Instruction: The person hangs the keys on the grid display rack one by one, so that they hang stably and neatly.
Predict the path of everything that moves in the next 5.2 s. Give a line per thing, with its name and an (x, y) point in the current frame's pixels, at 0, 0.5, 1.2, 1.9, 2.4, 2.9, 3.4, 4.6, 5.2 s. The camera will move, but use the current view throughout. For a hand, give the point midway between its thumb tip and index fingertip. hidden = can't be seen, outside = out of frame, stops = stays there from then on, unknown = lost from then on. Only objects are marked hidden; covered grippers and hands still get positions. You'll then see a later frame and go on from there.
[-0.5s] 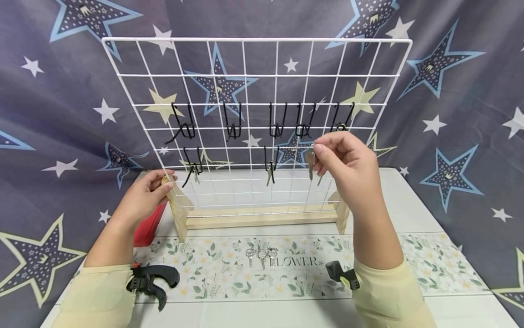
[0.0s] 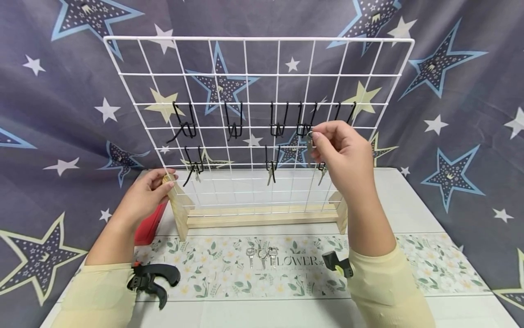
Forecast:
silver key with ring: (309, 146) (307, 140) (303, 136) stops
silver key with ring: (273, 255) (273, 255) (273, 255) (273, 255) (273, 255) (273, 255) (270, 253) (271, 249) (273, 232)
right hand: (308, 134) (307, 131) (306, 127) (299, 169) (268, 210) (261, 235) (265, 249) (269, 238) (267, 223)

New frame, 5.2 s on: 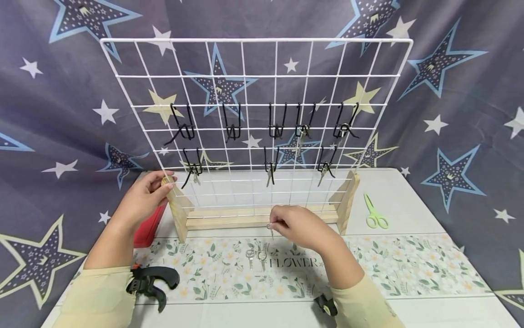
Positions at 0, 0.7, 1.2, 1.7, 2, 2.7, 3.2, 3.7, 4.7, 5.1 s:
silver key with ring: (272, 234) (274, 219) (283, 203) (279, 170) (277, 157) (276, 144) (277, 139) stops
right hand: (267, 225) (273, 211) (284, 195) (282, 162) (281, 150) (275, 140) (274, 134) (275, 136) (264, 208) (250, 237)

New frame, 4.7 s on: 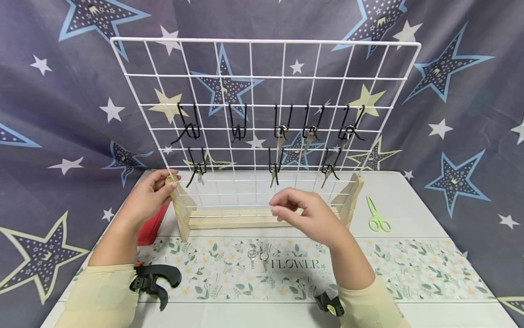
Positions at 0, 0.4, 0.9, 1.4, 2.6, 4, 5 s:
silver key with ring: (264, 260) (264, 260) (264, 260) (264, 261) (260, 254) (260, 240) (241, 227)
right hand: (268, 209) (253, 237) (253, 245) (255, 255) (255, 258) (254, 230) (237, 217)

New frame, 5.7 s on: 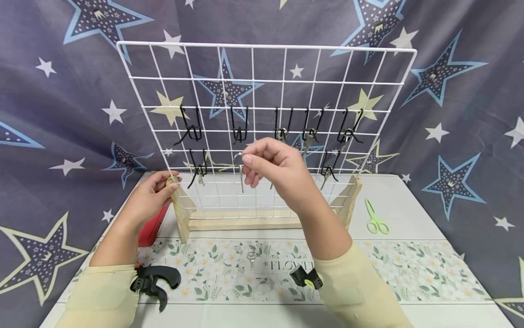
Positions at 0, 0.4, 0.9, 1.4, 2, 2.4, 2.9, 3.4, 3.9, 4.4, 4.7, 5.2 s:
silver key with ring: (242, 173) (236, 153) (236, 147) (238, 141) stops
right hand: (240, 161) (237, 147) (236, 142) (237, 135) (240, 143) (240, 162) (243, 209) (245, 227) (247, 238) (250, 252) (251, 254) (253, 244)

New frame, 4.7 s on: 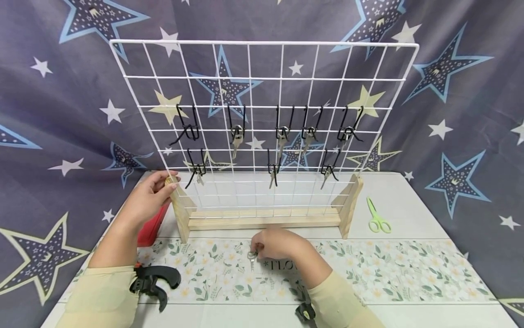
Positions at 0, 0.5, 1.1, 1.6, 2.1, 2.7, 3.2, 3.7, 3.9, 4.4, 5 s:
silver key with ring: (252, 258) (256, 255) (254, 241) (243, 242) (222, 218) (196, 191) (175, 167) (179, 155) (183, 152) (188, 145) (191, 141)
right hand: (251, 254) (253, 244) (245, 228) (234, 229) (217, 207) (191, 176) (173, 154) (175, 144) (179, 142) (184, 135) (187, 133)

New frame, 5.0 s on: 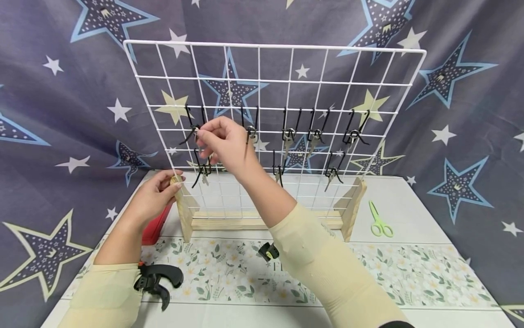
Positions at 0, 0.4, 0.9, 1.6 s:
right hand: (195, 133) (202, 160) (230, 203) (276, 235)

